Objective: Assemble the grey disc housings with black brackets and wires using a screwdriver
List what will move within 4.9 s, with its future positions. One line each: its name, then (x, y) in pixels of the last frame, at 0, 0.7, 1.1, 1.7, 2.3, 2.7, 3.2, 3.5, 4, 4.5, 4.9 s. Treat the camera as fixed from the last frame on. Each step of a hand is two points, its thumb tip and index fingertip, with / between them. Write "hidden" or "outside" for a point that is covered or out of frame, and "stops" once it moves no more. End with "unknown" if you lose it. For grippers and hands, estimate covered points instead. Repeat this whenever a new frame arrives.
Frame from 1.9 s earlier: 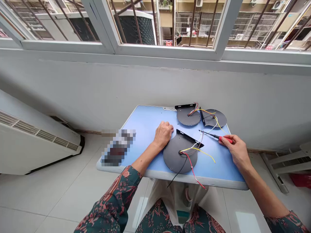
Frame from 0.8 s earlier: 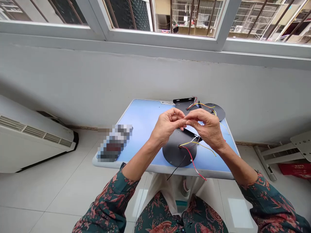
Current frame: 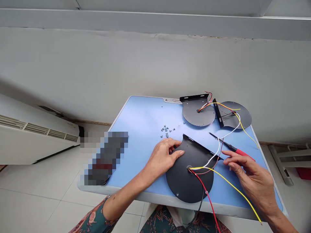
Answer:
small silver screw: hidden hidden hidden hidden hidden hidden hidden hidden hidden (234, 158) (208, 167)
left hand: (182, 151)/(183, 147) (180, 153)/(182, 146) (185, 169)/(186, 144) (199, 184)/(198, 153) (191, 179)/(206, 186) (185, 191)/(203, 203) (211, 220)/(205, 194) (207, 204)/(212, 175) (206, 196)/(211, 176) stops
right hand: (230, 162)/(228, 164) (224, 166)/(219, 166) (225, 166)/(219, 167) (225, 166)/(220, 169) (235, 170)/(233, 173) (218, 165)/(214, 168) (223, 155)/(222, 156) (218, 155)/(217, 155) (226, 157)/(225, 159) (234, 159)/(233, 160) (214, 164)/(209, 168)

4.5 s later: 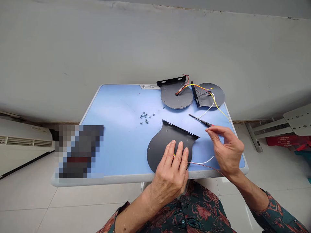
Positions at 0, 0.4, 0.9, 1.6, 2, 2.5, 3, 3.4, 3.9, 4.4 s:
small silver screw: (206, 131) (185, 142) (186, 140) (185, 142) hidden hidden hidden hidden hidden hidden
right hand: (206, 131)/(205, 132) (190, 139)/(185, 143) (194, 141)/(186, 141) (191, 140)/(186, 143) (188, 137)/(189, 143) (187, 140)/(189, 143) (187, 140)/(189, 142) (185, 140)/(191, 142) (189, 140)/(188, 143) (186, 139)/(190, 143)

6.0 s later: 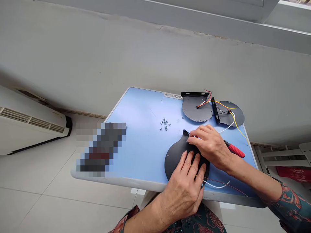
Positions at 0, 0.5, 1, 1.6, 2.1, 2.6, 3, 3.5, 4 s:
red-handled screwdriver: (227, 144) (227, 144) (227, 144) (227, 144) (228, 147) (271, 155) (270, 171) (244, 164) (232, 155)
left hand: (206, 188)/(206, 163) (207, 189)/(206, 163) (203, 183)/(191, 151) (201, 180)/(191, 152) (200, 179)/(191, 152) (199, 178)/(193, 153) (199, 178)/(196, 154) (198, 177)/(198, 156) (198, 176)/(197, 156)
right hand: (195, 138)/(190, 144) (187, 137)/(185, 142) (187, 138)/(185, 142) (191, 139)/(184, 141) (230, 141)/(229, 138) (279, 162)/(277, 155) (283, 174)/(286, 163) (249, 163)/(253, 156) (238, 151)/(235, 140)

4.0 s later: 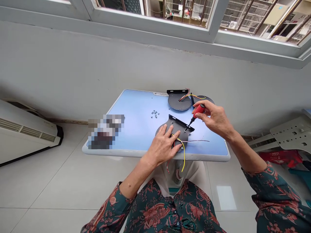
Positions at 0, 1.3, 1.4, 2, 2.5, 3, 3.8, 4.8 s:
red-handled screwdriver: (194, 118) (190, 119) (190, 118) (191, 119) (191, 119) (191, 120) (192, 120) (193, 112)
left hand: (180, 145)/(179, 132) (180, 144)/(180, 132) (180, 144)/(180, 132) (166, 120)/(171, 119) (167, 122)/(174, 121) (167, 121)/(170, 122) (167, 121)/(171, 123) (169, 122)/(174, 120)
right hand: (196, 114)/(194, 108) (190, 108)/(183, 108) (190, 108)/(186, 108) (194, 110)/(190, 108) (192, 112)/(189, 112) (193, 113)/(190, 113) (188, 113)/(195, 116) (194, 107)/(198, 106)

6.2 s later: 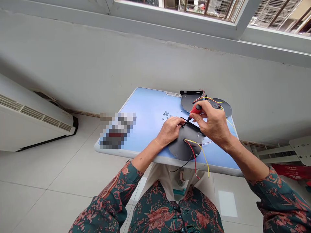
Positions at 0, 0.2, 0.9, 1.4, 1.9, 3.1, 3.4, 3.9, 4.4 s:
red-handled screwdriver: (191, 115) (188, 112) (191, 112) (190, 114) (191, 113) (190, 115) (193, 116) (220, 132) (216, 130)
left hand: (179, 125)/(185, 124) (181, 123)/(185, 124) (185, 123)/(184, 126) (185, 124)/(185, 125) (184, 123)/(183, 126) (179, 127)/(183, 125) (179, 127)/(183, 127) (181, 128)/(185, 126) (191, 134)/(197, 132)
right hand: (192, 113)/(194, 112) (185, 108)/(190, 105) (192, 106)/(190, 106) (195, 107)/(195, 109) (193, 108)/(193, 106) (188, 103)/(193, 108) (194, 104)/(197, 106) (224, 123)/(225, 127) (218, 122)/(219, 124)

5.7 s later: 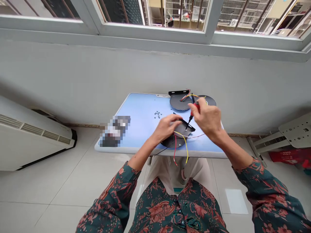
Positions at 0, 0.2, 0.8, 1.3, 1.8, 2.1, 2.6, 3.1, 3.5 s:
red-handled screwdriver: (192, 115) (210, 102) (203, 134) (207, 131) (202, 138) (202, 142) (201, 143) (203, 136) (201, 135)
left hand: (179, 121)/(181, 121) (156, 121)/(158, 121) (161, 130)/(164, 126) (177, 120)/(177, 117) (171, 142)/(171, 132) (168, 137)/(170, 127) (180, 145)/(178, 125) (180, 144)/(178, 124) (179, 147)/(183, 127)
right hand: (191, 102)/(196, 107) (221, 90)/(218, 95) (189, 128)/(192, 129) (191, 130)/(197, 136) (187, 128)/(191, 131) (186, 131)/(190, 134) (184, 132)/(190, 137) (186, 129)/(187, 129) (186, 129)/(183, 125)

